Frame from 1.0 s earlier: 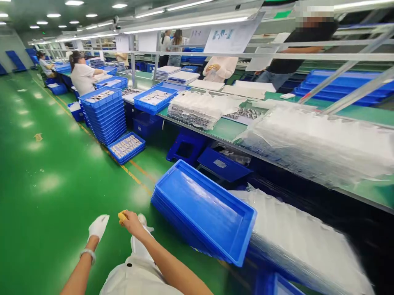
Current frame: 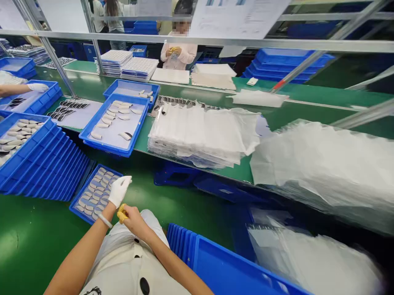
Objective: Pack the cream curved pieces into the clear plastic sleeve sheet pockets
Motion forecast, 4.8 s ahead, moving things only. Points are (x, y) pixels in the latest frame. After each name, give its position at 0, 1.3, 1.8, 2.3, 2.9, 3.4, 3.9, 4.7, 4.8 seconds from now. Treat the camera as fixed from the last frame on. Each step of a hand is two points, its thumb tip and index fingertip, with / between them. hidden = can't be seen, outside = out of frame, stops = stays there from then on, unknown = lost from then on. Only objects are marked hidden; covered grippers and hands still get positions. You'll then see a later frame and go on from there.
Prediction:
cream curved ribbed piece: hidden (122, 133) (121, 112) (150, 105) (170, 99) (169, 88) (172, 101) (179, 103) (181, 102)
cream curved ribbed piece: (125, 136) (126, 124) (129, 103) (156, 81) (181, 73) (186, 67) (179, 78) (188, 82) (190, 82)
left hand: (130, 179)/(131, 177) (120, 132)/(119, 134) (114, 109)/(114, 111) (145, 98)/(144, 97) (170, 90)/(164, 90) (169, 90)/(167, 79) (169, 91)/(168, 93) (176, 92)/(175, 94) (178, 91)/(177, 93)
right hand: (115, 214)/(118, 215) (127, 130)/(128, 130) (133, 112)/(129, 115) (156, 101)/(151, 104) (176, 94)/(168, 95) (184, 87)/(177, 94) (176, 98)/(168, 105) (180, 95)/(175, 107) (179, 96)/(177, 107)

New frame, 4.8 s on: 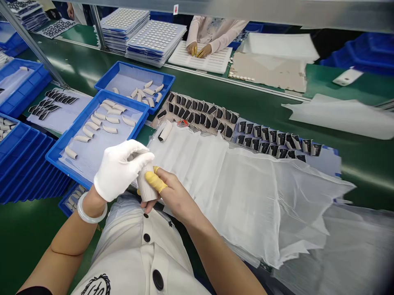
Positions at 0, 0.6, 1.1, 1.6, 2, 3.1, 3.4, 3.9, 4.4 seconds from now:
cream curved ribbed piece: (145, 184) (155, 192) (137, 176) (130, 172) (125, 168) (125, 176) (132, 164) (134, 159) (128, 162)
cream curved ribbed piece: (151, 182) (165, 191) (149, 165) (143, 157) (136, 159) (139, 165) (139, 160) (141, 159) (137, 160)
left hand: (148, 154)/(147, 156) (155, 159)/(153, 158) (139, 138)/(142, 150) (139, 139)/(141, 148) (133, 137)/(136, 148) (139, 135)/(141, 138) (136, 136)/(140, 134) (138, 136)/(142, 135) (126, 127)/(133, 143)
right hand: (143, 172)/(142, 181) (153, 217)/(154, 187) (131, 175)/(154, 188) (133, 167)/(141, 178) (122, 178)/(131, 171) (142, 165)/(131, 159) (133, 168)/(133, 157) (149, 160)/(134, 168) (143, 162)/(131, 164)

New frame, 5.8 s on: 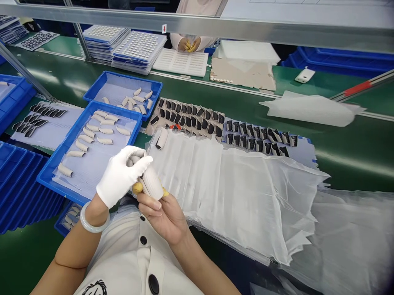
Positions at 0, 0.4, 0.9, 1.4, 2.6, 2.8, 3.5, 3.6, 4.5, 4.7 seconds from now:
cream curved ribbed piece: (146, 184) (145, 183) (142, 176) (143, 181) (157, 159) (156, 157) (157, 152) (156, 156) stops
cream curved ribbed piece: (153, 180) (152, 179) (150, 174) (150, 178) (160, 160) (159, 158) (160, 153) (159, 157) stops
cream curved ribbed piece: (105, 141) (105, 141) (105, 141) (105, 141) (105, 141) (105, 141) (105, 141) (95, 143) (94, 148) (95, 149)
left hand: (150, 156)/(145, 154) (147, 158)/(145, 154) (140, 162)/(142, 153) (145, 154)/(141, 160) (158, 146)/(159, 146) (159, 144)/(160, 145) (118, 146)/(119, 144) (107, 144)/(106, 142) (71, 165)/(67, 165) (67, 162)/(68, 163)
right hand: (146, 182)/(142, 181) (153, 174)/(141, 180) (146, 184)/(139, 177) (167, 182)/(155, 175) (155, 173)/(161, 170) (161, 169)/(161, 162) (149, 161)/(148, 154) (141, 155)/(140, 149) (103, 151)/(105, 148) (89, 156)/(91, 152)

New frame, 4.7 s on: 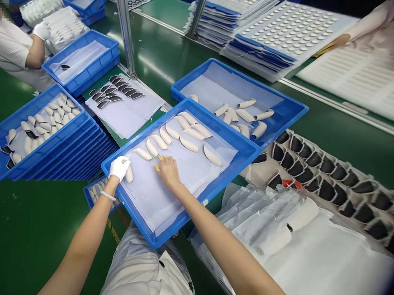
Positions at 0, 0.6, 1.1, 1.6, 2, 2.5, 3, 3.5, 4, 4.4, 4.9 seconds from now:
cream curved ribbed piece: (129, 173) (136, 193) outside hidden hidden hidden hidden hidden hidden hidden hidden
cream curved ribbed piece: (142, 153) (153, 178) (218, 284) outside hidden hidden hidden hidden hidden hidden hidden
left hand: (130, 161)/(128, 161) (131, 171)/(134, 170) (209, 261)/(201, 228) outside unknown
right hand: (155, 166)/(157, 161) (149, 184)/(145, 184) outside/(195, 258) unknown

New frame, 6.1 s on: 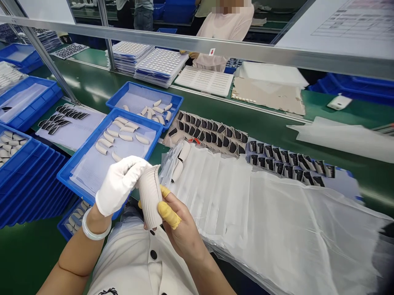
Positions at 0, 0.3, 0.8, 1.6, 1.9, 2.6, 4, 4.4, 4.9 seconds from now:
cream curved ribbed piece: (148, 199) (155, 199) (157, 200) (157, 182) (158, 182) (160, 184) (171, 191) (173, 191) hidden
cream curved ribbed piece: (157, 193) (163, 193) (165, 197) (164, 180) (166, 179) (167, 182) (175, 193) (177, 191) hidden
left hand: (144, 163)/(149, 170) (148, 164)/(156, 167) (161, 170)/(151, 168) (161, 167)/(160, 161) (158, 168)/(159, 155) (162, 158)/(156, 164) (174, 178)/(175, 179) (172, 182)/(174, 181) (118, 152)/(115, 150)
right hand: (159, 200)/(144, 188) (169, 194)/(148, 203) (158, 201)/(152, 196) (177, 183)/(155, 190) (165, 186)/(158, 181) (185, 189)/(174, 191) (179, 204)/(178, 199) (170, 199)/(167, 192) (151, 170)/(150, 167)

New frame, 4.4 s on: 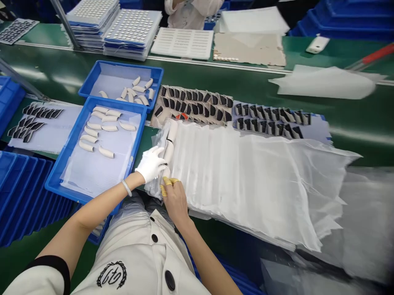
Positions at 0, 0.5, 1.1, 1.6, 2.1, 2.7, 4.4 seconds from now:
cream curved ribbed piece: (106, 152) (101, 154) (94, 159) (69, 154) (74, 159) (98, 203) (118, 243)
cream curved ribbed piece: (110, 119) (110, 119) (103, 120) (101, 119) (84, 155) (113, 194) (138, 204)
left hand: (161, 166)/(163, 164) (101, 149)/(98, 147) (95, 152)/(98, 153) (74, 152)/(81, 150) (84, 150)/(93, 147) (114, 162)/(116, 163) (133, 166)/(136, 170)
right hand: (162, 183)/(158, 177) (138, 160)/(137, 157) (111, 130)/(113, 125) (104, 125)/(107, 122) (92, 164)/(98, 161) (117, 181)/(125, 188) (140, 206)/(147, 227)

